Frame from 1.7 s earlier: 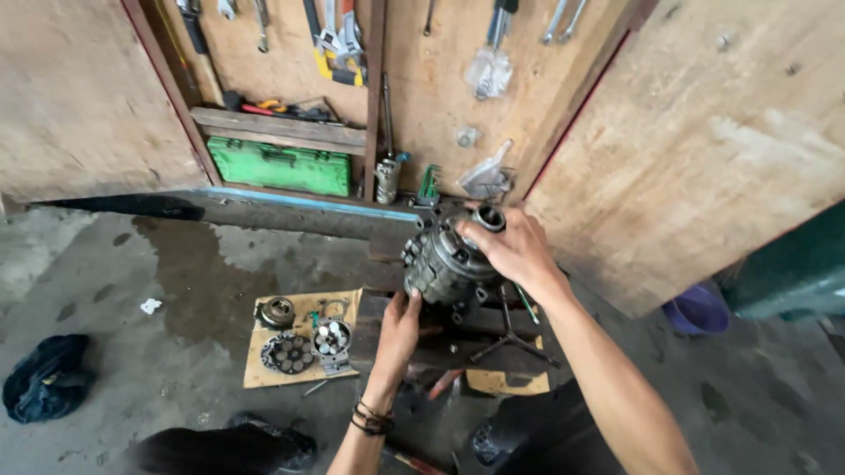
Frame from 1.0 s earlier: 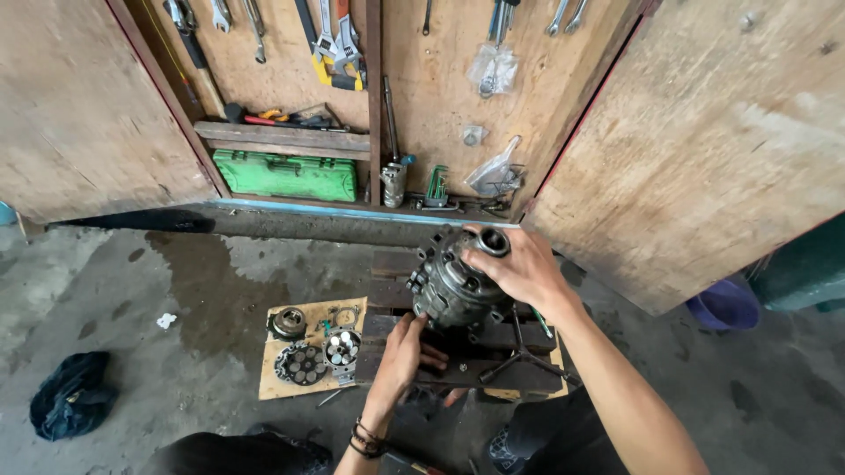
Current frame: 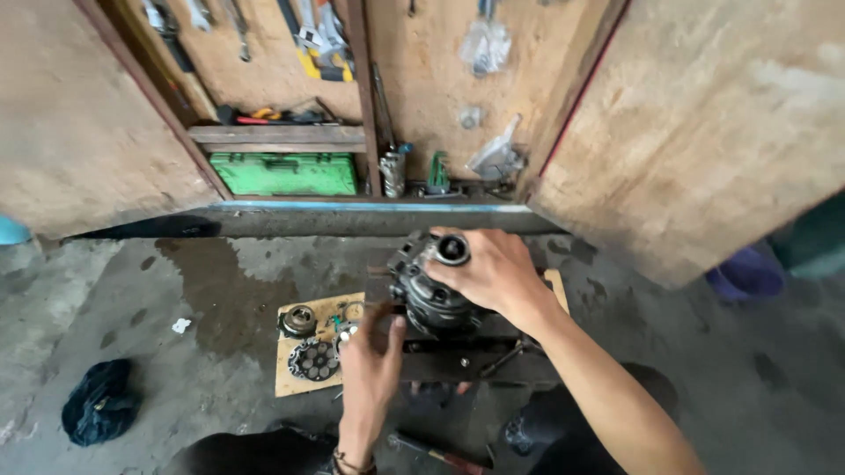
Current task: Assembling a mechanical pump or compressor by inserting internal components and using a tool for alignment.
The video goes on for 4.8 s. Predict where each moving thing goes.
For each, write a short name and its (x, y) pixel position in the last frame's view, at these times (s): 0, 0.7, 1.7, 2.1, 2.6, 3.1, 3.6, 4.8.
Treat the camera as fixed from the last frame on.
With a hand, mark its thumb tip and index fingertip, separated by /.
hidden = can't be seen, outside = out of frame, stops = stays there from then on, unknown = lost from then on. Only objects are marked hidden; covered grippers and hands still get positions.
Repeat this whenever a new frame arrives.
metal compressor body: (438, 285) (435, 286) (442, 287) (440, 287) (443, 283) (449, 283) (449, 279) (459, 297)
green hex key: (519, 293) (513, 275) (513, 281) (501, 287) (502, 286) (504, 285) (503, 288) (485, 300)
left hand: (401, 326)/(391, 309) (441, 321)/(394, 239) (455, 323)/(420, 248) (456, 324)/(419, 249) (463, 326)/(418, 239) (496, 303)/(448, 222) (485, 291)/(458, 250) (491, 317)/(480, 263)
right hand: (434, 270)/(440, 234) (525, 295)/(527, 286) (541, 298)/(531, 293) (523, 302)/(521, 298) (532, 305)/(520, 293) (527, 287)/(519, 286) (514, 298)/(541, 299) (492, 272)/(518, 288)

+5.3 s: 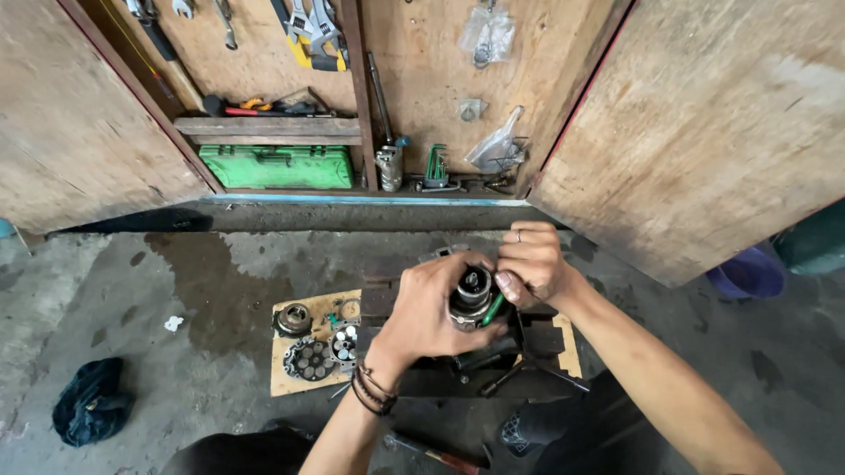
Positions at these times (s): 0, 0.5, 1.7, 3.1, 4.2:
green hex key: (495, 306) (499, 299) (527, 305) (497, 337) (496, 291)
left hand: (498, 336)/(485, 267) (483, 314)/(486, 255) (477, 311)/(481, 256) (478, 310)/(475, 260) (500, 319)/(481, 265)
right hand: (498, 277)/(508, 280) (503, 268)/(514, 270) (552, 309)/(552, 315) (519, 389)/(520, 351) (487, 263)/(508, 270)

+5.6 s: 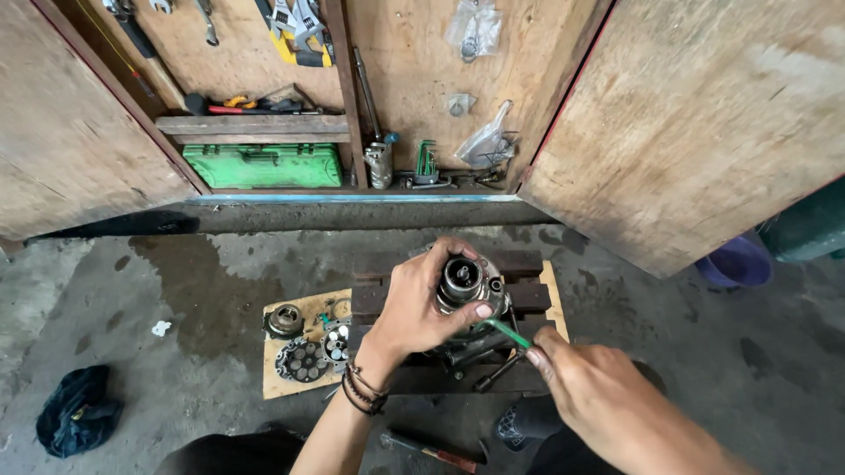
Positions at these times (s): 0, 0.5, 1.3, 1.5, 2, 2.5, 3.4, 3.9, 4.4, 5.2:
green hex key: (512, 335) (511, 334) (496, 341) (493, 341) (500, 340) (501, 345) (517, 308) (492, 282) (487, 279) (517, 335)
right hand: (541, 359)/(544, 364) (529, 359)/(541, 369) (505, 371)/(522, 380) (503, 371)/(519, 383) (509, 368)/(531, 375) (508, 372)/(526, 378) (544, 312)/(533, 293) (501, 252)/(499, 246) (484, 241)/(484, 234) (549, 357)/(545, 361)

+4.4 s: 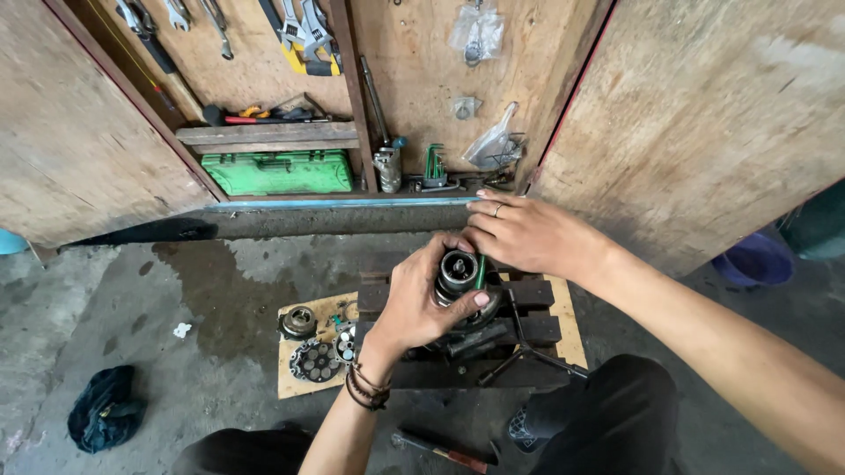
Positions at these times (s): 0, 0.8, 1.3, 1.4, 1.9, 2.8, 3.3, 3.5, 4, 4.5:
green hex key: (481, 270) (509, 325) (503, 336) (500, 335) (505, 330) (477, 266) (485, 248) (481, 256) (493, 278) (502, 330)
right hand: (476, 234)/(477, 227) (540, 346)/(536, 351) (523, 368)/(526, 366) (520, 369)/(523, 369) (532, 366)/(535, 355) (472, 254)/(468, 239) (472, 278)/(475, 233) (465, 277)/(481, 251) (502, 276)/(501, 270) (524, 359)/(528, 349)

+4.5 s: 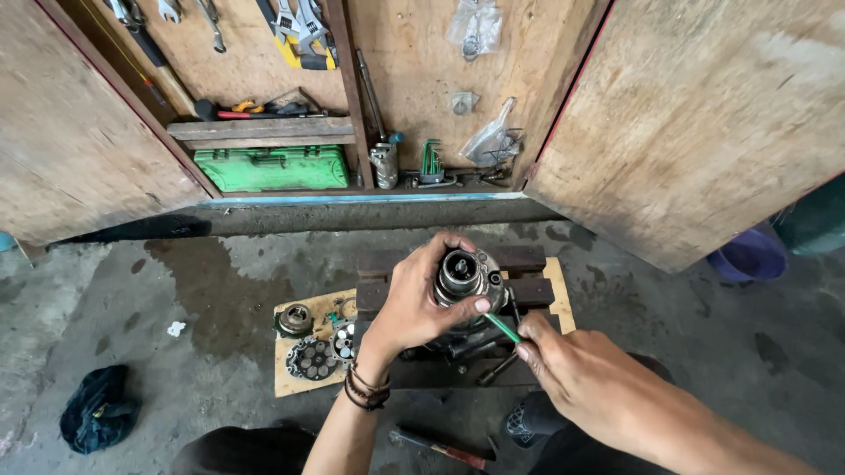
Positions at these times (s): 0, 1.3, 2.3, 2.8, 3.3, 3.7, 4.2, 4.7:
green hex key: (506, 329) (507, 291) (492, 262) (521, 326) (515, 338) (505, 337) (523, 309) (485, 272)
right hand: (528, 357)/(532, 346) (536, 293)/(514, 282) (496, 263)/(511, 236) (554, 353)/(547, 327) (538, 376)/(537, 350) (531, 393)/(530, 347) (578, 326)/(541, 293) (492, 241)/(477, 235)

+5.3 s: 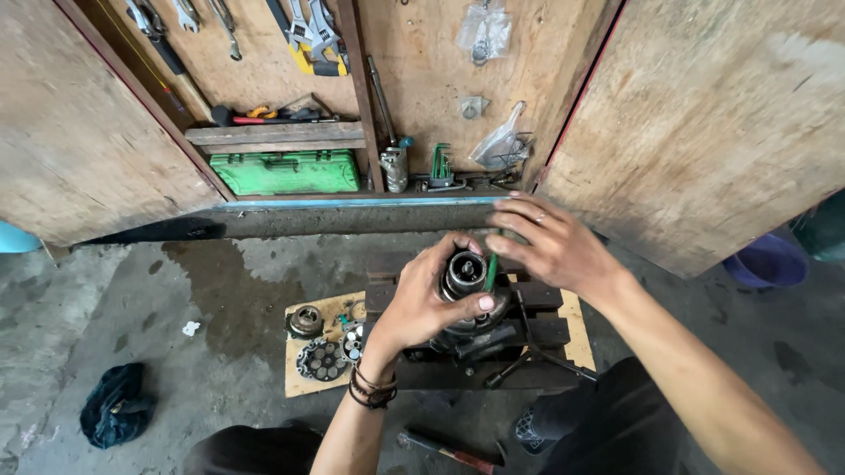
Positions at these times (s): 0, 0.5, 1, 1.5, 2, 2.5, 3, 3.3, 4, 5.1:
green hex key: (491, 270) (526, 318) (524, 330) (514, 339) (530, 302) (485, 273) (492, 265) (517, 281) (522, 329) (489, 269)
right hand: (500, 242)/(490, 232) (571, 339)/(566, 316) (556, 367)/(553, 341) (550, 383)/(545, 342) (568, 305)/(550, 282) (491, 242)/(484, 237) (503, 236)/(491, 229) (550, 269)/(539, 259) (553, 366)/(543, 335) (496, 240)/(489, 242)

